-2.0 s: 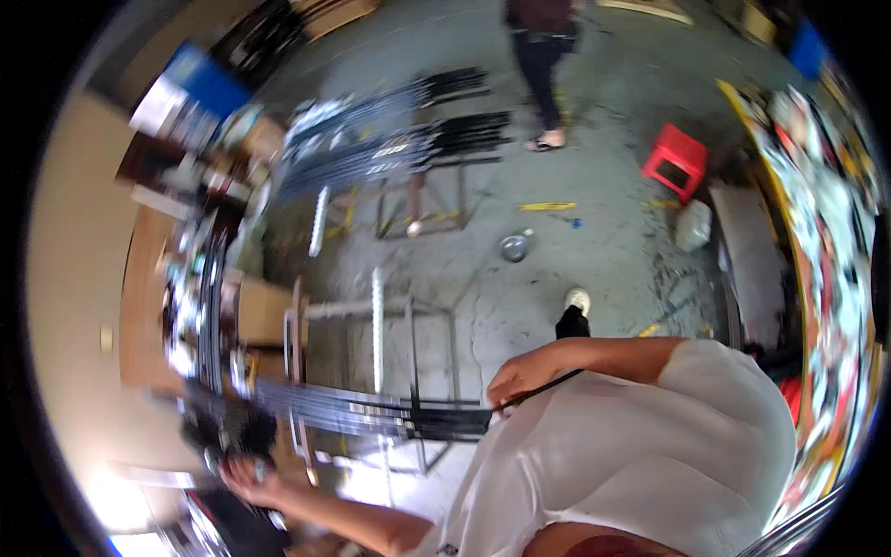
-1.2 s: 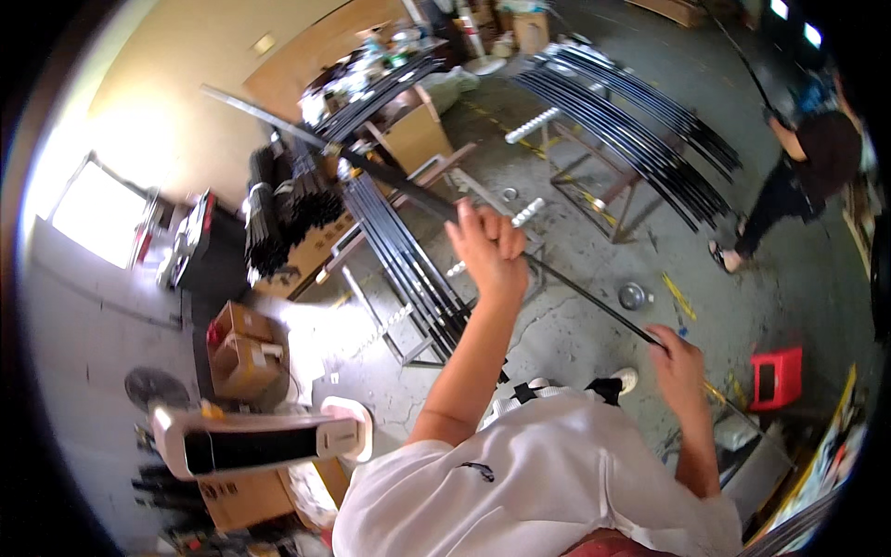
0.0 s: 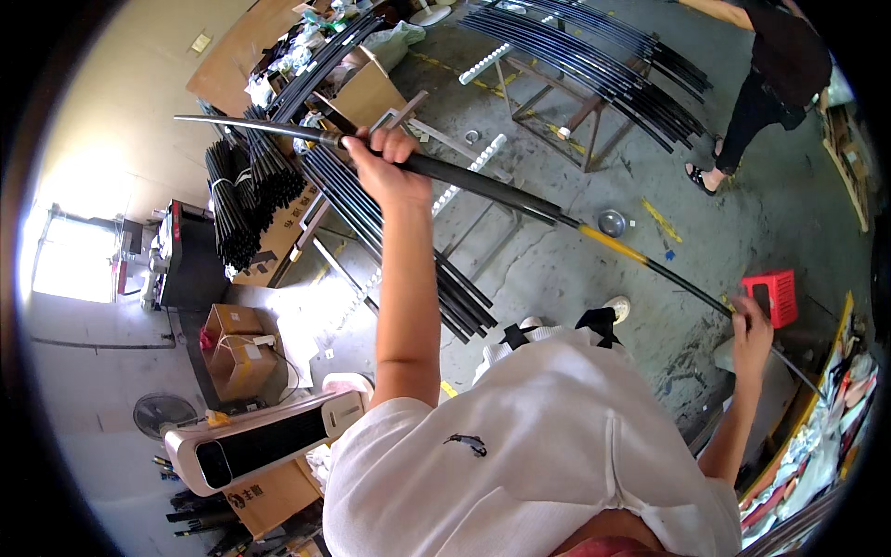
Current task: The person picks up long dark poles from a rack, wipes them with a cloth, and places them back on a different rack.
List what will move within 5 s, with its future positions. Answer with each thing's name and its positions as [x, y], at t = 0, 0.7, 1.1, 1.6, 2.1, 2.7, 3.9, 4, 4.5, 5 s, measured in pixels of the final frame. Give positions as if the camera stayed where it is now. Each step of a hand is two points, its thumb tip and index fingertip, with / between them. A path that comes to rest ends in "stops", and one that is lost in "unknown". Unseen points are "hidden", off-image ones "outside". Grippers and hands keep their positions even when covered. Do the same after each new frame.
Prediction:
glossy black tapered pole: [365, 148] [392, 146] [400, 153] [408, 135] [409, 157] [653, 45] [401, 23] [339, 27] [259, 171] [370, 197]
thin black rod with blue tip: [668, 276] [785, 314] [779, 337] hidden hidden [769, 353] [620, 274] [599, 253] [620, 221] [635, 201]
light blue checked cloth: hidden hidden hidden [194, 111] [186, 101] [279, 104] [513, 166] [440, 136] [345, 258] [399, 276]
left hand: [342, 141]/[368, 134] [357, 133]/[377, 123] [379, 144]/[399, 142] [401, 117]/[438, 109] [184, 93]/[192, 87] [264, 89]/[292, 95] [502, 90]/[501, 83] [391, 42]/[404, 39] [315, 197]/[318, 200] [462, 290]/[448, 292]
right hand: [736, 314]/[739, 301] [742, 287]/[750, 262] [733, 305]/[744, 274] [779, 314]/[783, 314] [804, 372]/[810, 373] [768, 358]/[777, 355] [593, 259]/[601, 256] [602, 267]/[604, 265] [642, 269]/[645, 274] [645, 265]/[647, 279]

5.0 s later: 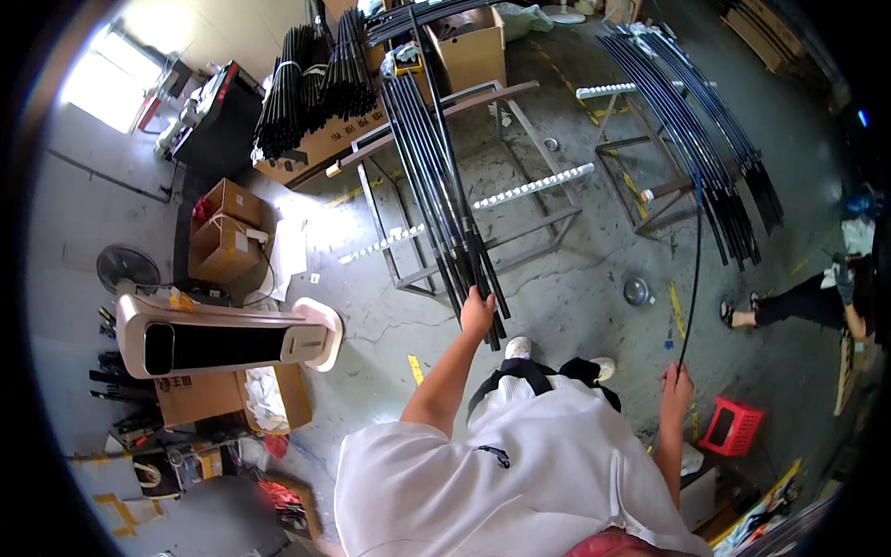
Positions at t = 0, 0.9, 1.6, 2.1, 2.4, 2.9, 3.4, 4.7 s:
glossy black tapered pole: [451, 160] [446, 188] hidden hidden hidden hidden hidden hidden
thin black rod with blue tip: [692, 306] [685, 360] [620, 255] [638, 264] [619, 266] [624, 260] [644, 264] [678, 236]
light blue checked cloth: [450, 257] [483, 296] [614, 333] [619, 336] [615, 328] [621, 345] [626, 355] [669, 331]
left hand: [493, 295]/[477, 289] [495, 302]/[471, 292] [623, 327]/[633, 319] [607, 333]/[610, 325] [612, 336]/[619, 326] [613, 457]/[704, 357] outside/[731, 554] [777, 229]/[764, 176]
right hand: [671, 364]/[666, 376] [665, 374]/[659, 389] [623, 349]/[629, 341] [643, 342]/[647, 348] [630, 344]/[637, 331] [629, 348]/[632, 345] [638, 356]/[641, 356] [678, 317]/[681, 315]

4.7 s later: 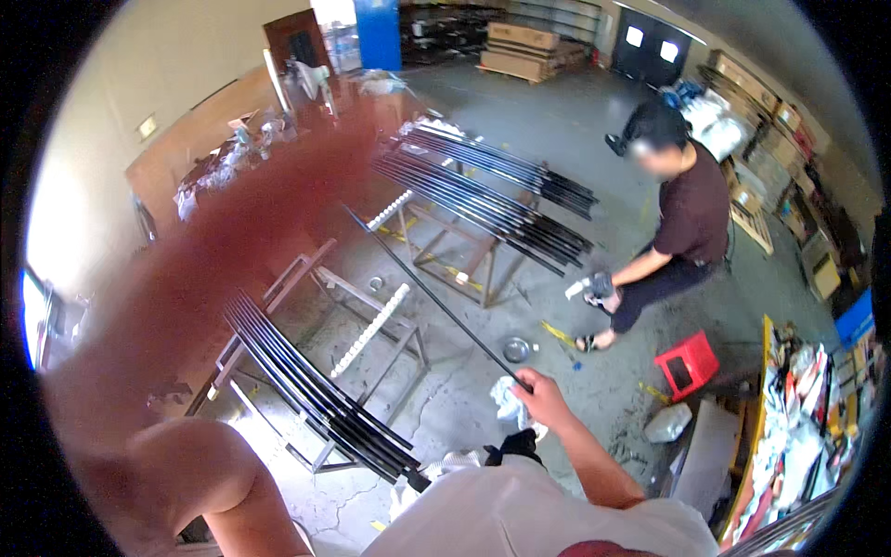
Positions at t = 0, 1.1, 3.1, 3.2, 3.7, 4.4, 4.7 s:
thin black rod with blue tip: [466, 331] [716, 272] hidden [771, 184] [708, 304] [632, 342] [597, 304]
light blue checked cloth: [512, 404] [666, 339] [710, 373] [663, 335] [713, 259] [602, 366] [579, 386]
left hand: [458, 305]/[448, 260] [486, 316]/[479, 294] [512, 343]/[515, 321] [482, 357]/[492, 323] [73, 359]/[112, 305] [483, 411]/[485, 408] [504, 412]/[505, 412]
right hand: [511, 389]/[515, 384] [706, 310]/[646, 262] [698, 343]/[681, 245] [699, 281]/[670, 194] [748, 175]/[726, 150] [603, 348]/[597, 340] [581, 369]/[575, 365]

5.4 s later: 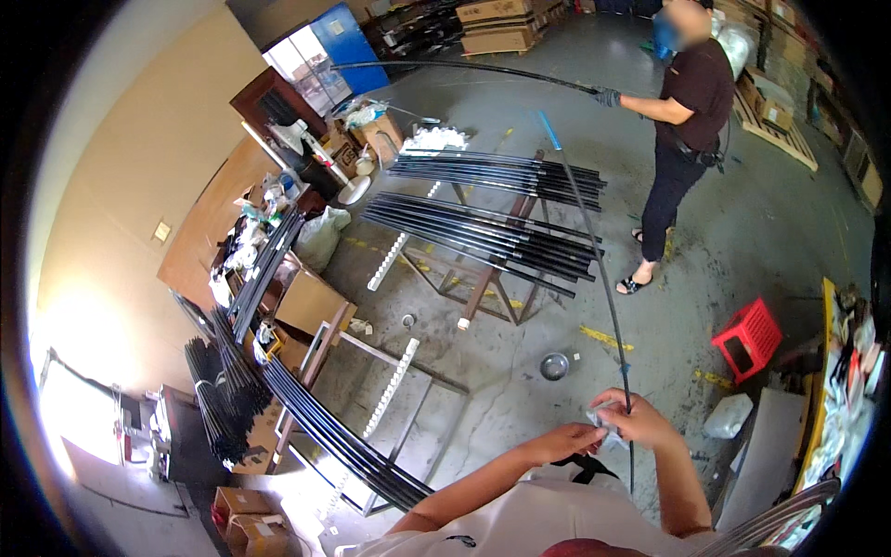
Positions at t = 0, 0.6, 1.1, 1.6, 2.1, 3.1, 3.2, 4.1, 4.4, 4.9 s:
thin black rod with blue tip: [615, 327] [610, 298] [606, 291] [612, 319] [630, 331] [640, 318] [642, 316] [657, 318] [646, 336] [636, 334]
light blue checked cloth: [604, 422] [575, 377] [576, 388] [578, 374] [538, 328] [614, 367] [612, 369] [609, 354] [602, 354] [607, 364]
left hand: [601, 433]/[601, 442] [577, 381]/[574, 363] [564, 388]/[561, 377] [572, 379]/[573, 353] [532, 319]/[530, 296] [614, 363]/[610, 349] [608, 358]/[603, 354] [576, 349]/[572, 354] [580, 364]/[572, 364] [582, 384]/[572, 376]
right hand: [600, 414]/[596, 409] [603, 385]/[598, 375] [599, 386]/[594, 376] [610, 390]/[606, 382] [626, 387]/[621, 381] [632, 362]/[629, 350] [632, 364]/[631, 349] [646, 374]/[649, 349] [630, 382]/[619, 362] [623, 371]/[621, 356]

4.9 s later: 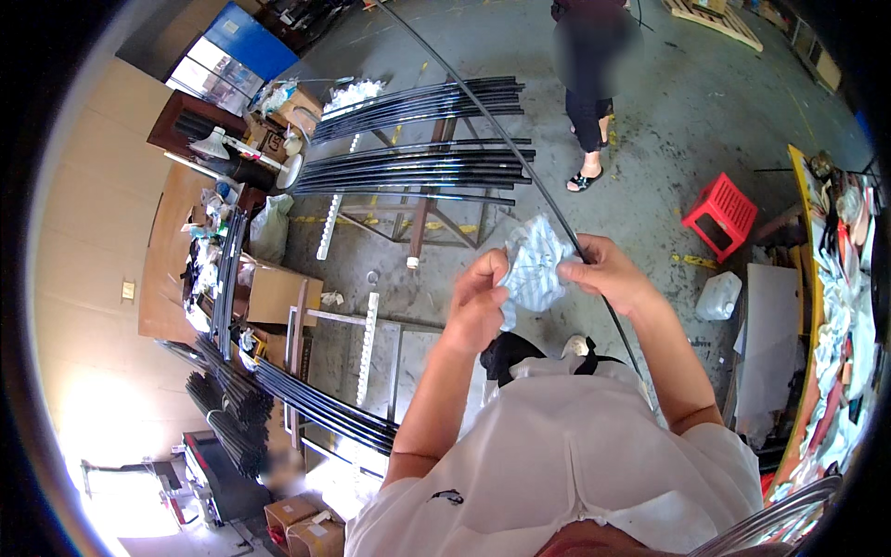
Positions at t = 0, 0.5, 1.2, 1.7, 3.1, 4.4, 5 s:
thin black rod with blue tip: [564, 223] [584, 205] [598, 209] [544, 234] [539, 271] [548, 224] [560, 240]
light blue checked cloth: [533, 265] [532, 248] [512, 294] [368, 187] [398, 167] [421, 115] [424, 117]
left hand: [503, 293]/[493, 286] [513, 276]/[498, 230] [474, 273]/[497, 264] [321, 180]/[334, 164] [395, 206]/[380, 213] outside [285, 184]/[281, 128]
right hand: [557, 268]/[555, 252] [575, 251]/[585, 241] [586, 235]/[581, 227] [586, 289]/[578, 317] [584, 325]/[587, 349] [599, 304]/[601, 328] [605, 312]/[605, 338]

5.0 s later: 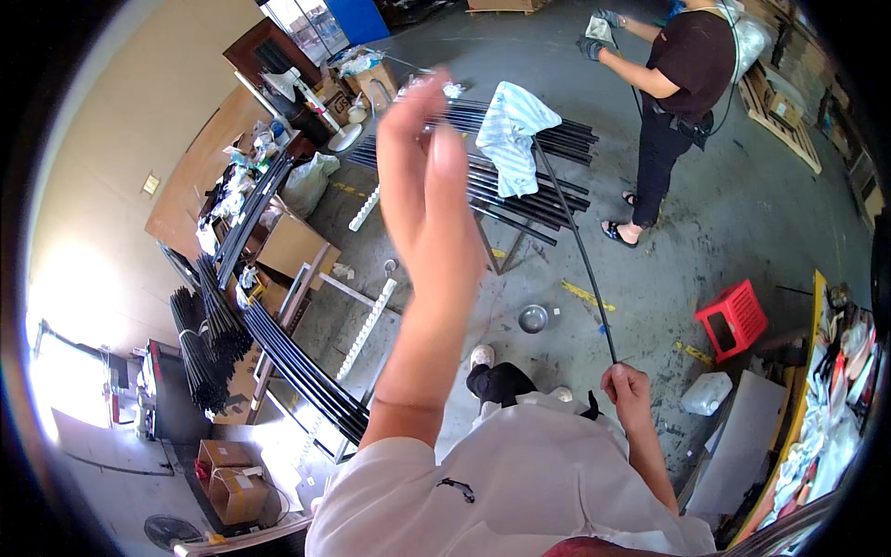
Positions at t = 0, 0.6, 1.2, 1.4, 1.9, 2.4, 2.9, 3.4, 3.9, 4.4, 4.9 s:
thin black rod with blue tip: [594, 290] [577, 352] [527, 325] [525, 324] [529, 313] [501, 295] [440, 265] [439, 253] [523, 231] [559, 242] [531, 237]
light blue checked cloth: [512, 134] [535, 237] [460, 236] [461, 230] [475, 219] [453, 228] [388, 198] [422, 235] [499, 198] [534, 212] [509, 217]
left hand: [435, 133]/[435, 83] [519, 173]/[525, 170] [476, 220]/[483, 223] [475, 211]/[483, 234] [493, 219]/[505, 219] [471, 236]/[486, 234] [362, 185]/[378, 170] [417, 206]/[425, 207] [509, 207]/[523, 206] [553, 234]/[564, 227] [522, 245]/[521, 244]
right hand: [614, 367]/[605, 391] [592, 384]/[585, 396] [533, 347]/[538, 313] [529, 346]/[533, 314] [539, 329]/[548, 292] [489, 301]/[490, 277] [441, 275]/[445, 272] [441, 266]/[436, 232] [518, 239]/[516, 201] [555, 242]/[550, 212] [529, 238]/[524, 210]

